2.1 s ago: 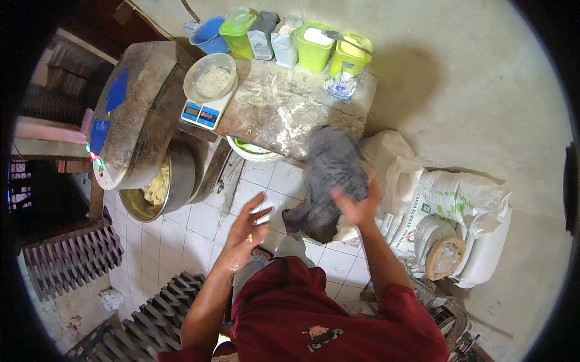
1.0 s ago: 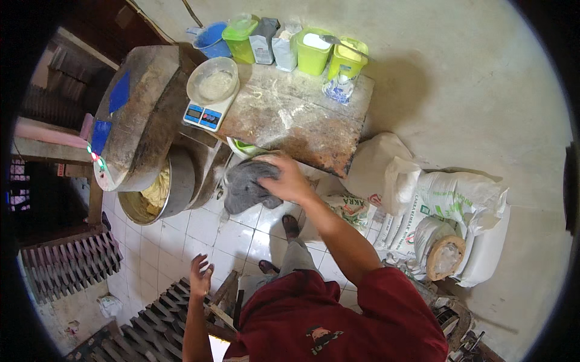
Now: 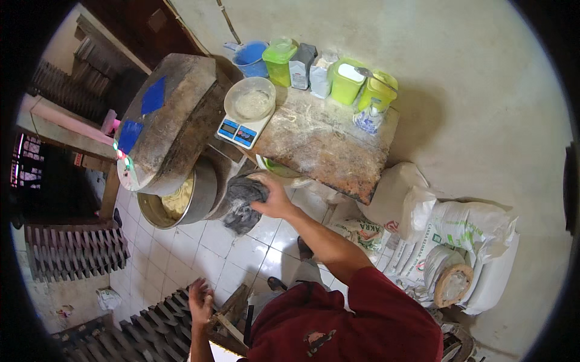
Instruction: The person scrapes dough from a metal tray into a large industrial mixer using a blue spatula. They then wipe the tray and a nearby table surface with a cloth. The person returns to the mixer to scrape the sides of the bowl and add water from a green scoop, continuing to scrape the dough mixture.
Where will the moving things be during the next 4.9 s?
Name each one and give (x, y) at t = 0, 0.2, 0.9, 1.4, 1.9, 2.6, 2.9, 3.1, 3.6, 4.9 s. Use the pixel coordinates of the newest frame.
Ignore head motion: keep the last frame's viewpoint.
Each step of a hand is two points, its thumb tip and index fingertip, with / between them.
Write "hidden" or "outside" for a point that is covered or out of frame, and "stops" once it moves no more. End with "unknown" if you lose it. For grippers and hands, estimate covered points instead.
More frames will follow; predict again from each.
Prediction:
gray cloth: (243, 203) (302, 182) (270, 176) (325, 131) (315, 141) (259, 181) (340, 161) (272, 199) (267, 198) (195, 285)
left hand: (209, 294)/(203, 284) (214, 325)/(211, 327) (194, 294)/(188, 287) (209, 290)/(201, 282) (223, 315)/(213, 308) (217, 304)/(207, 296) (220, 305)/(209, 297) (221, 285)/(210, 273) (209, 286)/(200, 274) (183, 284)/(196, 270)
right hand: (255, 200)/(254, 176) (338, 178)/(350, 155) (289, 171)/(302, 153) (294, 127)/(300, 108) (317, 123)/(317, 110) (279, 173)/(279, 156) (339, 157)/(344, 146) (292, 186)/(293, 171) (285, 188)/(288, 172) (203, 300)/(189, 279)

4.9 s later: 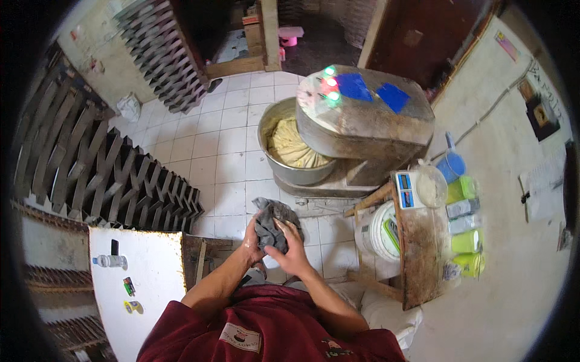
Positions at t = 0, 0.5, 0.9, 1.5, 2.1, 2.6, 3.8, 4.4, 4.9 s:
gray cloth: (272, 226) (151, 228) (162, 273) hidden hidden hidden hidden hidden hidden
blue plastic dough scraper: (353, 87) (353, 87) (353, 87) (353, 87) (354, 82) (331, 60) (257, 153) (262, 157) (263, 162)
left hand: (259, 212)/(278, 217) (145, 225)/(146, 223) (168, 277)/(154, 275) (166, 198)/(161, 199) (201, 111)/(201, 113) (201, 109)/(202, 109) (244, 118)/(245, 121) (267, 120)/(274, 112) (261, 128)/(265, 119)
right hand: (271, 246)/(282, 221) (223, 208)/(223, 182) (302, 232)/(310, 227) (277, 160)/(286, 157) (340, 91)/(365, 84) (322, 73)/(331, 65) (261, 151)/(263, 150) (265, 153)/(267, 154) (264, 158)/(265, 160)

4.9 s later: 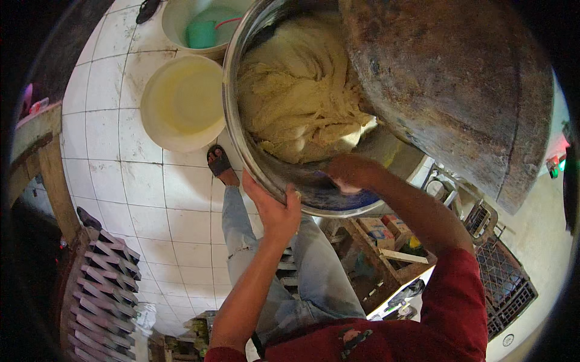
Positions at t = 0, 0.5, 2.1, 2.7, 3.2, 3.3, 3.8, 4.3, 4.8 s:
blue plastic dough scraper: (349, 188) (347, 192) (373, 146) (360, 178) (365, 193) (398, 164) (339, 185) (371, 137) (344, 124)
left hand: (288, 188)/(248, 168) (303, 196)/(262, 175) (300, 194)/(244, 164) (306, 200)/(257, 171) (308, 205)/(264, 173) (311, 203)/(268, 174) (305, 199)/(262, 173) (302, 197)/(261, 168) (313, 203)/(272, 173)
right hand: (337, 181)/(334, 177) (344, 175)/(344, 173) (366, 154)/(369, 153) (356, 164)/(362, 164) (355, 177)/(359, 177) (366, 161)/(370, 162) (359, 171)/(362, 170) (380, 157)/(379, 132) (355, 145)/(349, 116)

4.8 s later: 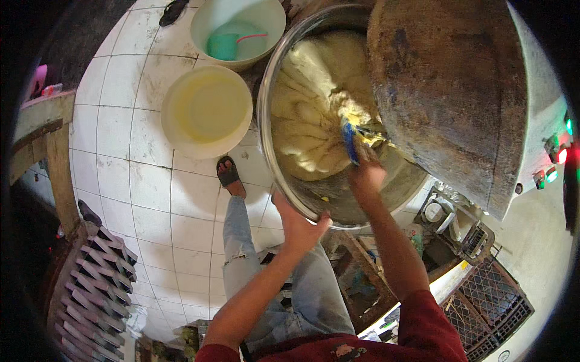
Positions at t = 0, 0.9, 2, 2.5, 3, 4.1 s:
blue plastic dough scraper: (351, 143) (354, 148) (347, 161) (330, 200) (353, 188) (391, 186)
left hand: (320, 214)/(285, 184) (297, 186)/(248, 157) (312, 207)/(270, 181) (299, 201)/(251, 175) (306, 206)/(263, 178) (305, 197)/(261, 165)
right hand: (360, 163)/(356, 136) (356, 161)/(362, 153) (362, 178)/(355, 159) (345, 205)/(344, 200) (354, 187)/(357, 187) (362, 181)/(365, 178)

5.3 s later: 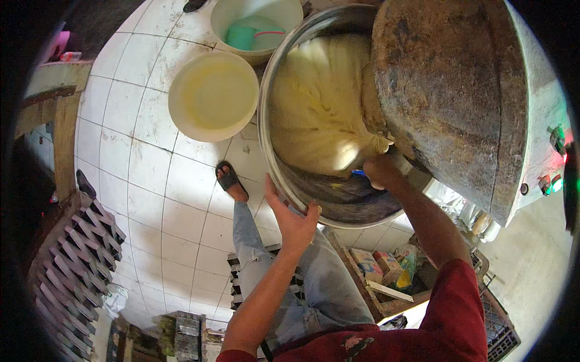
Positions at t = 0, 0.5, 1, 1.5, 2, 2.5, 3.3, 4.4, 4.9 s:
blue plastic dough scraper: (364, 173) (354, 191) (327, 206) (350, 182) (385, 176) (399, 182) (344, 121) (345, 137) (337, 148)
left hand: (313, 202)/(268, 178) (310, 200)/(267, 177) (306, 200)/(263, 167) (312, 208)/(277, 175) (325, 212)/(286, 183) (311, 205)/(267, 182) (321, 206)/(284, 177) (306, 195)/(264, 163) (304, 199)/(261, 169)
right hand: (372, 175)/(369, 170) (360, 188)/(363, 188) (344, 198)/(349, 194) (353, 187)/(354, 185) (372, 181)/(374, 179) (405, 191)/(404, 178) (351, 145)/(351, 128) (355, 159)/(351, 140) (347, 170)/(346, 150)

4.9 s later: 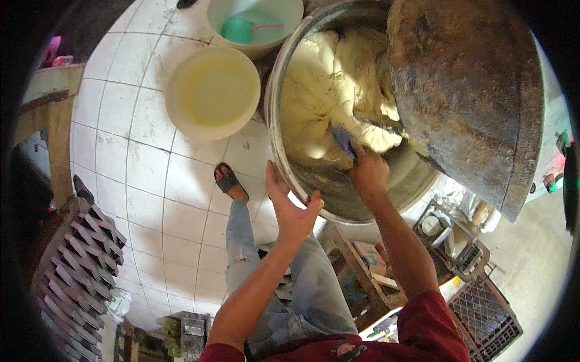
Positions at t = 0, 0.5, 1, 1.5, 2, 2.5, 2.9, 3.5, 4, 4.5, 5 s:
blue plastic dough scraper: (345, 143) (348, 147) (340, 136) (367, 148) (329, 123) (380, 169) (376, 180) (366, 163) (345, 198) (340, 204) (348, 175)
left hand: (315, 197)/(271, 166) (306, 186)/(257, 160) (310, 181)/(257, 152) (310, 184)/(260, 149) (309, 184)/(265, 148) (304, 176)/(257, 140) (303, 181)/(259, 145) (299, 185)/(260, 156) (303, 187)/(265, 160) (297, 183)/(256, 154) (321, 198)/(284, 171)
right hand: (356, 166)/(355, 146) (350, 151)/(355, 149) (342, 144)/(357, 141) (372, 178)/(365, 150) (331, 130)/(342, 130) (381, 186)/(389, 189) (383, 209)/(378, 190) (374, 173)/(380, 167) (343, 194)/(342, 190) (340, 190)/(342, 189) (361, 181)/(363, 180)

